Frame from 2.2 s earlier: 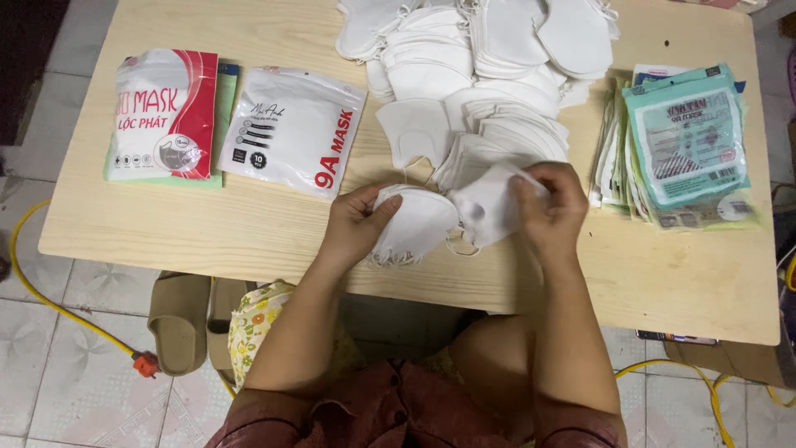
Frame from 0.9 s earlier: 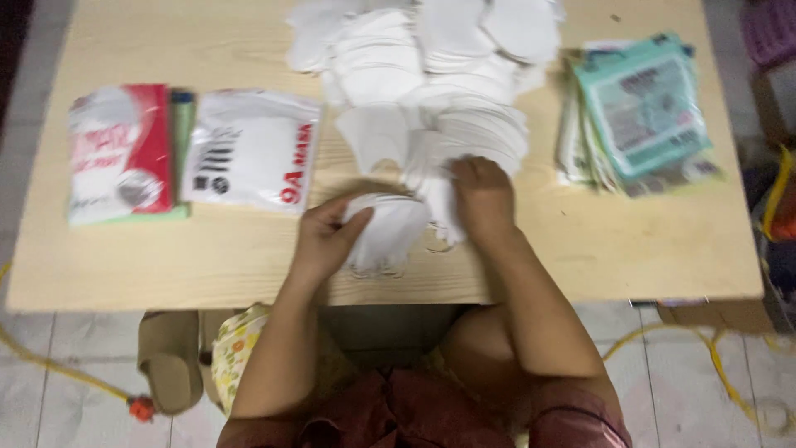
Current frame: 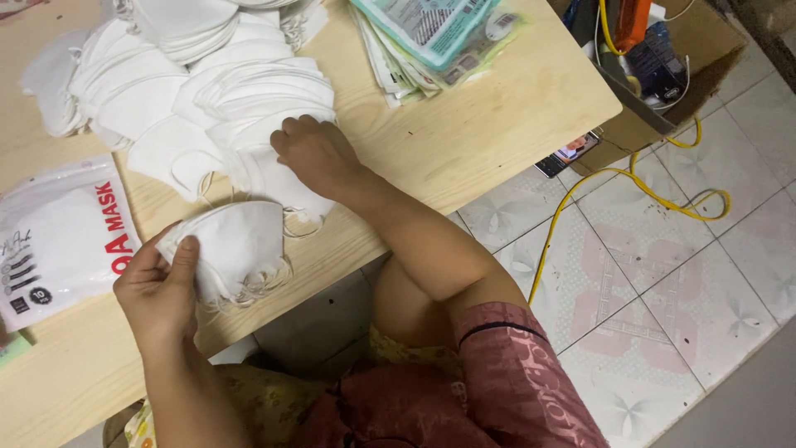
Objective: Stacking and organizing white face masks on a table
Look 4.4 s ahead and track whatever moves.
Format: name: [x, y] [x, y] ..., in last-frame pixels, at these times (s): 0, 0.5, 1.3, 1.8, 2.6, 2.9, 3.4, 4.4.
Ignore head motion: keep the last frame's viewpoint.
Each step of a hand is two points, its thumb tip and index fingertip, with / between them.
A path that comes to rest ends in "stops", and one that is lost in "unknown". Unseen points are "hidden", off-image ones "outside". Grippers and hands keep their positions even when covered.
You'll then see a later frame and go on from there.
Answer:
thick stack of white face masks: [231, 249] [232, 255] [233, 267] [241, 288] [187, 265] [188, 261] [207, 243] [215, 238]
white face mask: [294, 172] [294, 172] [274, 188] [236, 269] hidden hidden hidden hidden
left hand: [191, 239]/[179, 225] [185, 252]/[172, 237] [181, 262]/[179, 262] [182, 257]/[193, 241] [45, 313]/[131, 271] [80, 301]/[154, 265] [101, 267]/[161, 240] [182, 265]/[168, 236]
right hand: [284, 158]/[292, 148] [307, 162]/[295, 160] [294, 149]/[296, 126] [232, 248]/[205, 224] [225, 266]/[199, 245] [218, 273]/[203, 249] [236, 271]/[220, 246] [246, 231]/[233, 196]

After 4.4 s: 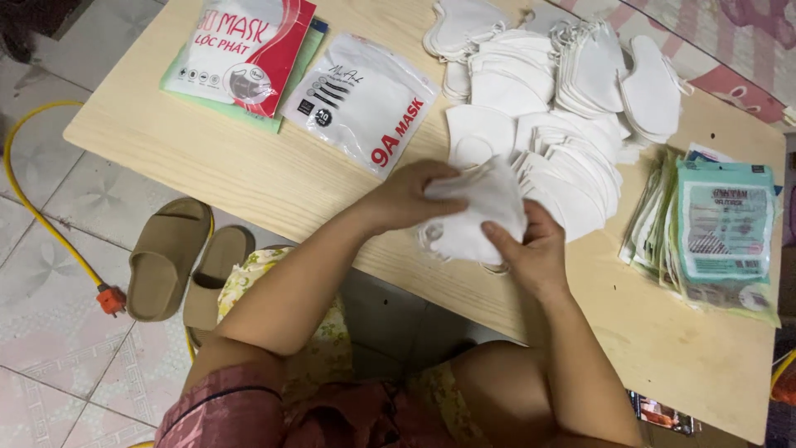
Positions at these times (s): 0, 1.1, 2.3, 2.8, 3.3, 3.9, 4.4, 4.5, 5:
thick stack of white face masks: [475, 214] [463, 228] [465, 231] [467, 232] stops
left hand: [464, 214]/[455, 181] [458, 154]/[465, 181] [465, 155]/[467, 181] [464, 155]/[466, 183] [467, 155]/[468, 180] [464, 157]/[466, 181] stops
right hand: [487, 230]/[506, 203] [501, 238]/[490, 222] [500, 240]/[503, 209] [491, 244]/[493, 221] [488, 248]/[493, 219] [497, 242]/[496, 213] [491, 245]/[487, 221] stops

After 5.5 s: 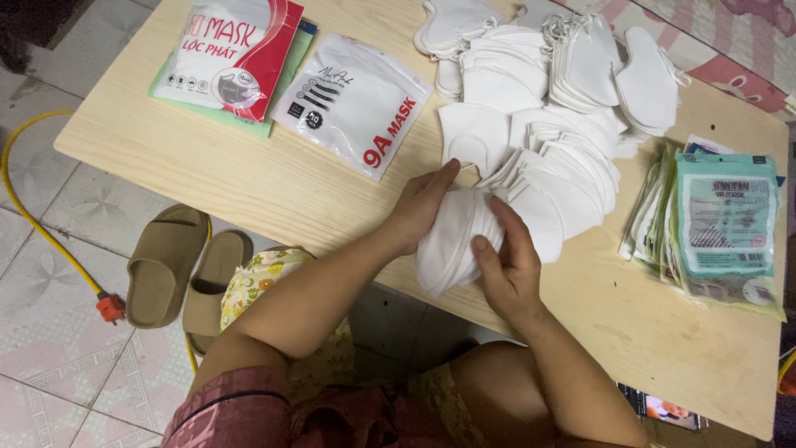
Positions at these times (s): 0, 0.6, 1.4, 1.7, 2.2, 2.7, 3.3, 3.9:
thick stack of white face masks: [458, 238] [460, 237] [481, 226] [561, 193] [465, 203] [419, 180] [290, 110] [228, 111]
teal mask packaging bag: [725, 218] [725, 218] [725, 218] [725, 218] [725, 218] [725, 218] [715, 215] [712, 230]
left hand: [455, 163]/[459, 183] [459, 160]/[462, 181] [462, 171]/[458, 169] [486, 214]/[479, 183] [478, 237]/[464, 192] [427, 213]/[411, 184] [316, 152]/[320, 110] [243, 150]/[272, 115]
right hand: [481, 240]/[491, 205] [484, 239]/[486, 206] [504, 230]/[569, 175] [580, 220]/[616, 217] [489, 235]/[509, 198] [647, 220]/[659, 202] [661, 225]/[663, 222] [654, 258]/[690, 213]

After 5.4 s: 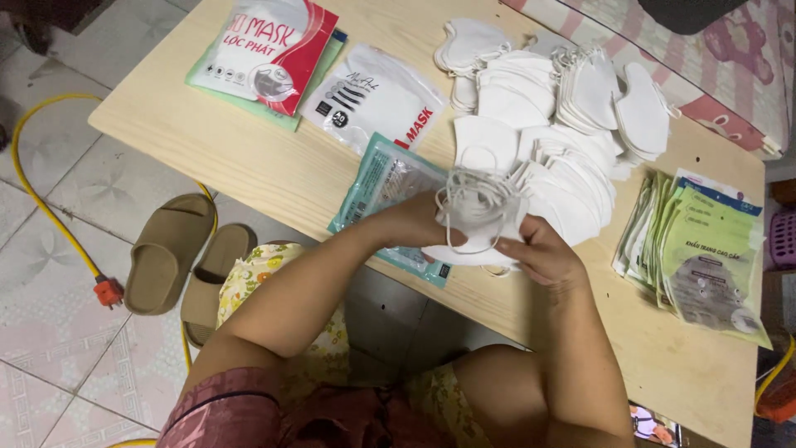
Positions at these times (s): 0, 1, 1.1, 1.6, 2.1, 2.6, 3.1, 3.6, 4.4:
thick stack of white face masks: [480, 219] [469, 229] [464, 225] [463, 221] [469, 222] [455, 225] hidden hidden hidden
teal mask packaging bag: [393, 205] [393, 205] [393, 205] [387, 188] [390, 186] [452, 230] [463, 220] [448, 144] [376, 92]
left hand: [475, 239]/[476, 210] [458, 225]/[452, 202] [452, 223]/[447, 205] [427, 199]/[424, 197] [451, 223]/[452, 202] [511, 271]/[511, 246] [443, 185]/[445, 188] [416, 140]/[405, 107] [459, 186]/[466, 155]
right hand: [495, 247]/[488, 222] [473, 241]/[473, 210] [464, 236]/[462, 208] [457, 234]/[454, 217] [444, 220]/[445, 205] [479, 215]/[490, 201] [517, 194]/[533, 183] [435, 170]/[442, 164] [448, 162]/[451, 135]

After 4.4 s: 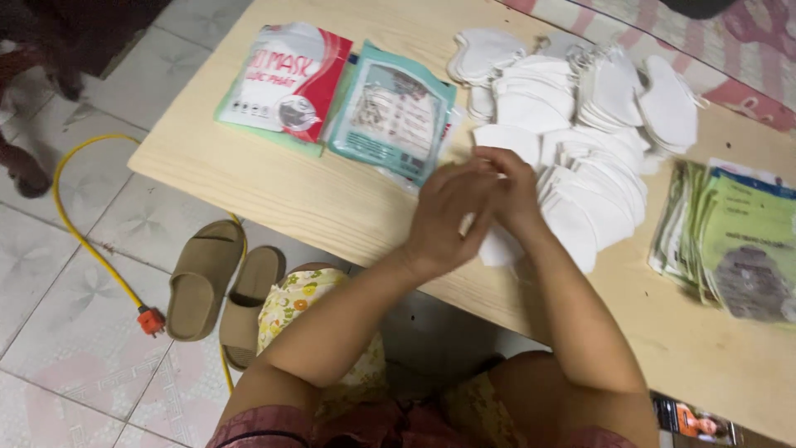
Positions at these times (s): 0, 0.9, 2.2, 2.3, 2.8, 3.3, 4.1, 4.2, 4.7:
small bunch of white face masks: [500, 236] [507, 238] [509, 210] [511, 209] [547, 227] [521, 242] [509, 218] [508, 215] [505, 199]
white face mask: hidden [567, 226] [557, 231] [558, 231] [545, 239] [536, 245] hidden hidden hidden
left hand: [493, 208]/[499, 178] [513, 212]/[516, 193] [498, 184]/[509, 179] [499, 184]/[510, 179] [531, 218]/[544, 204] [520, 213]/[501, 174] [484, 188]/[497, 183] [483, 186]/[497, 183] [483, 178]/[492, 171]
right hand: [473, 178]/[474, 151] [537, 238]/[544, 219] [585, 220]/[587, 211] [582, 220]/[582, 212] [567, 212]/[555, 211] [552, 229]/[549, 226] [565, 223]/[578, 193] [564, 222]/[574, 194] [600, 227]/[583, 209]

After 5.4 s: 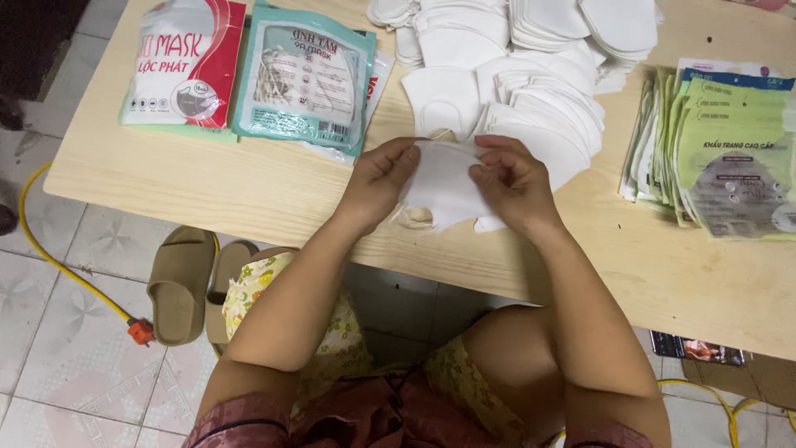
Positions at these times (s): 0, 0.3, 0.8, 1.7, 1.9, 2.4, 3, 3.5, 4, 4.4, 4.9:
small bunch of white face masks: [429, 183] [439, 190] [415, 155] [411, 149] [408, 146] [404, 143] [406, 146] [427, 203] [428, 190] [443, 202] [442, 198]
few nested white face masks: hidden hidden [494, 185] [478, 190] [469, 215] [494, 187] [485, 207] [462, 198] [471, 191] [450, 204] hidden
left hand: [413, 146]/[429, 141] [423, 153]/[440, 147] [389, 134]/[402, 123] [387, 133]/[398, 120] [381, 131]/[393, 118] [374, 126]/[384, 112] [381, 128]/[394, 118] [425, 162]/[440, 168] [423, 156]/[437, 153] [439, 169]/[445, 164] [429, 170]/[438, 161]
right hand: [472, 171]/[477, 168] [468, 171]/[470, 172] [508, 177]/[526, 152] [481, 186]/[494, 154] [485, 196]/[480, 181] [535, 174]/[507, 173] [512, 189]/[517, 150] [471, 184]/[477, 154] [488, 179]/[492, 172] [459, 186]/[463, 183] [540, 155]/[549, 142]

